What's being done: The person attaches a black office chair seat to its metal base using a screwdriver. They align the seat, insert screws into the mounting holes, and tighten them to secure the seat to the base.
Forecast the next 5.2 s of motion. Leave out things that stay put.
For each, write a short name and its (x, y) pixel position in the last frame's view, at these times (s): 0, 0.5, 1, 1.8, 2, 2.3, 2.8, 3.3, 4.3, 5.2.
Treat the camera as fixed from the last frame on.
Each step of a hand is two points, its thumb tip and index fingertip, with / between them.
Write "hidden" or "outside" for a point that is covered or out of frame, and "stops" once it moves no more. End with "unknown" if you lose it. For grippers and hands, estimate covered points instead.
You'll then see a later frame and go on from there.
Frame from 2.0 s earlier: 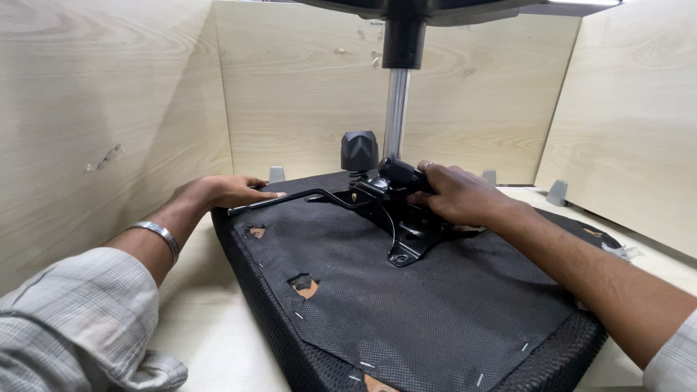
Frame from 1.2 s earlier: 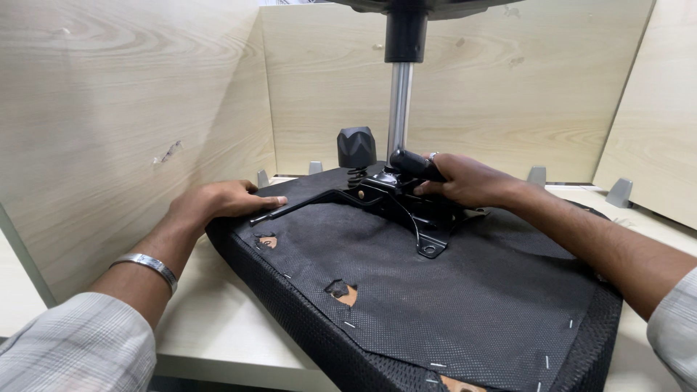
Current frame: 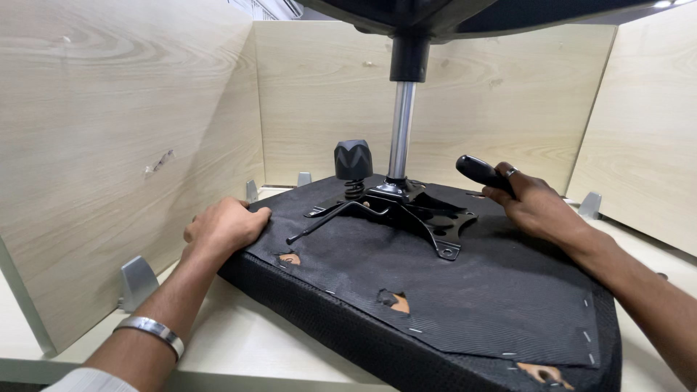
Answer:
black office chair seat with metal base: (397, 218) (397, 223) (391, 219) (385, 216) (384, 218) (384, 220) (386, 223) (376, 221) (380, 218) (379, 226)
black-handled screwdriver: (503, 184) (559, 199) (532, 198) (492, 188) (478, 202) (441, 214) (450, 220) (460, 210) (496, 209) (517, 188)
left hand: (265, 216)/(248, 213) (281, 211)/(256, 215) (271, 211)/(244, 226) (251, 239)/(219, 227) (260, 226)/(236, 215) (296, 204)/(280, 191) (322, 193)/(333, 187) (318, 192)/(321, 195) (320, 191)/(319, 188) (327, 199)/(326, 201)
right hand: (487, 190)/(495, 187) (540, 207)/(549, 204) (512, 202)/(519, 197) (483, 196)/(484, 180) (469, 216)/(461, 203) (417, 228)/(437, 204) (435, 232)/(452, 207) (443, 218)/(451, 209) (469, 213)/(474, 208) (492, 191)/(499, 197)

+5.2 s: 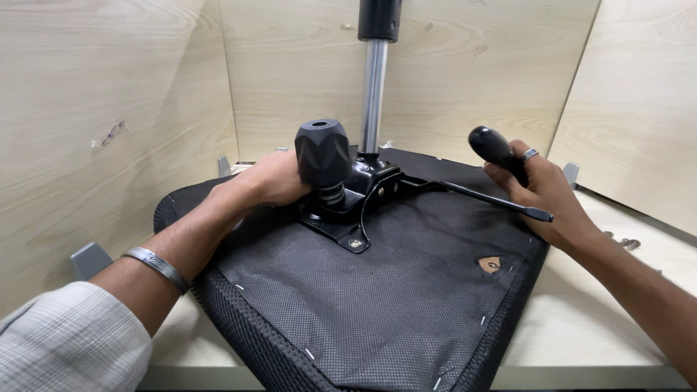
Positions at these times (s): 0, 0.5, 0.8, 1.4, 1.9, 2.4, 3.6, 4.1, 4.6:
black-handled screwdriver: (514, 166) (518, 176) (509, 162) (492, 138) (459, 156) (450, 152) (467, 124) (473, 122) (463, 127)
left hand: (307, 177)/(307, 180) (316, 177)/(312, 182) (326, 184)/(316, 180) (326, 119)/(339, 154) (389, 182)/(363, 175) (394, 183)/(360, 164) (457, 173)/(457, 107) (451, 183)/(465, 189) (452, 192)/(460, 197)
right hand: (488, 169)/(494, 176) (492, 176)/(497, 181) (480, 157)/(485, 171) (472, 149)/(471, 154) (447, 171)/(451, 171) (438, 161)/(449, 161) (470, 107)/(460, 129) (463, 116)/(464, 106) (454, 115)/(472, 95)

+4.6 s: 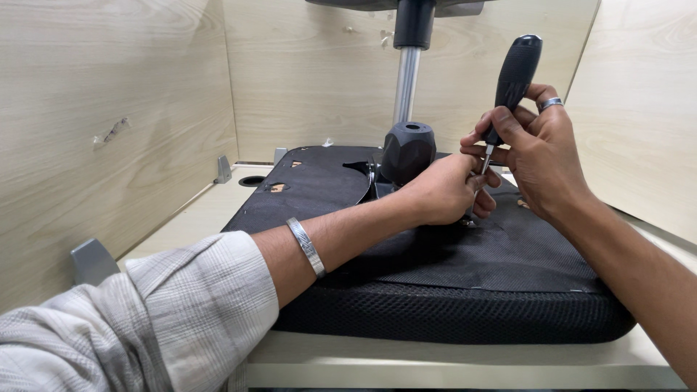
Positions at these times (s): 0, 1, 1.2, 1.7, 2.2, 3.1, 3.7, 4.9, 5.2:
right hand: (498, 108)/(508, 92) (502, 106)/(510, 99) (499, 108)/(502, 88) (492, 109)/(501, 108) (488, 118)/(493, 113) (490, 116)/(527, 70) (486, 118)/(530, 68) (499, 114)/(544, 69) (497, 115)/(541, 71)

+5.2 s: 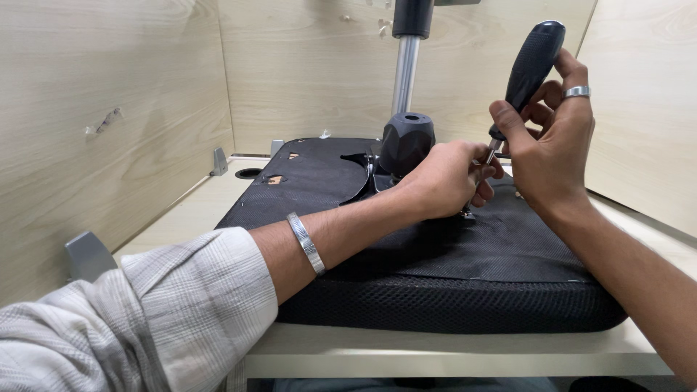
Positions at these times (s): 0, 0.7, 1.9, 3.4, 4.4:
left hand: (494, 166)/(497, 171) (493, 165)/(496, 172) (484, 177)/(487, 180) (494, 156)/(501, 141) (495, 130)/(503, 126)
right hand: (500, 105)/(545, 59) (502, 105)/(546, 58) (496, 114)/(532, 60) (502, 115)/(525, 62) (494, 110)/(501, 89)

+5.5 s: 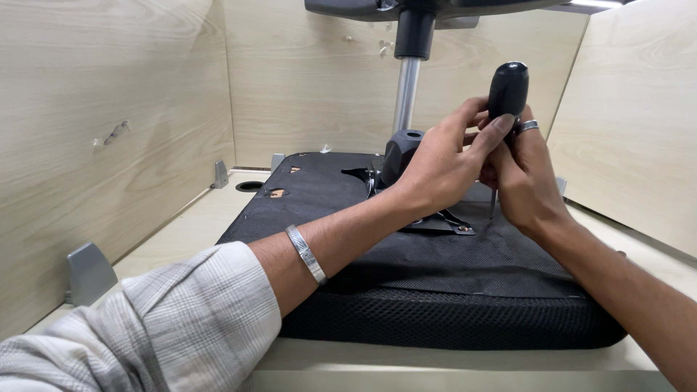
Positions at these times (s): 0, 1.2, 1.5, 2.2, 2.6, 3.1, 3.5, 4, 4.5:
black-handled screwdriver: (501, 133) (493, 124) (493, 125) (489, 126) (488, 125) (495, 125) (493, 127) (490, 125) (488, 123)
left hand: (507, 122)/(499, 102) (510, 94)/(495, 92) (506, 93)/(495, 103) (502, 93)/(490, 112) (497, 101)/(493, 106) (503, 124)/(504, 110) (506, 130)/(497, 116) (498, 119)/(494, 112) (500, 125)/(493, 117)
right hand: (494, 131)/(484, 118) (469, 131)/(481, 145) (473, 129)/(481, 142) (469, 131)/(478, 146) (471, 130)/(471, 146) (486, 139)/(473, 144) (468, 141)/(471, 159) (483, 144)/(476, 142) (477, 145)/(474, 153)

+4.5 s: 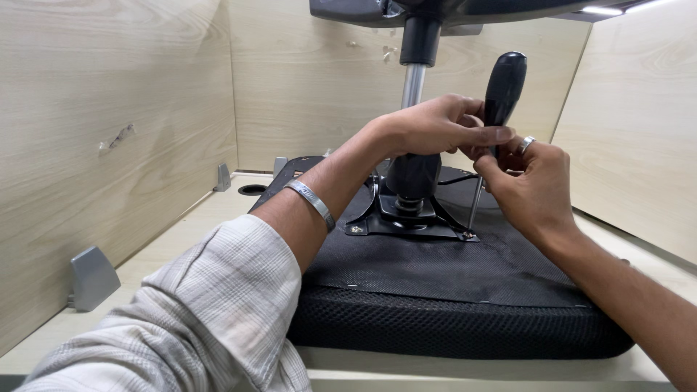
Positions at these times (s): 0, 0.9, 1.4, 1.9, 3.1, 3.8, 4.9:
left hand: (504, 136)/(497, 128) (501, 135)/(504, 115) (500, 137)/(499, 113) (504, 142)/(500, 115) (504, 138)/(492, 128) (505, 139)/(487, 131) (506, 132)/(498, 119)
right hand: (481, 155)/(478, 162) (489, 149)/(479, 162) (477, 147)/(485, 141) (478, 148)/(490, 154) (483, 147)/(483, 153) (483, 144)/(486, 154) (497, 147)/(502, 152)

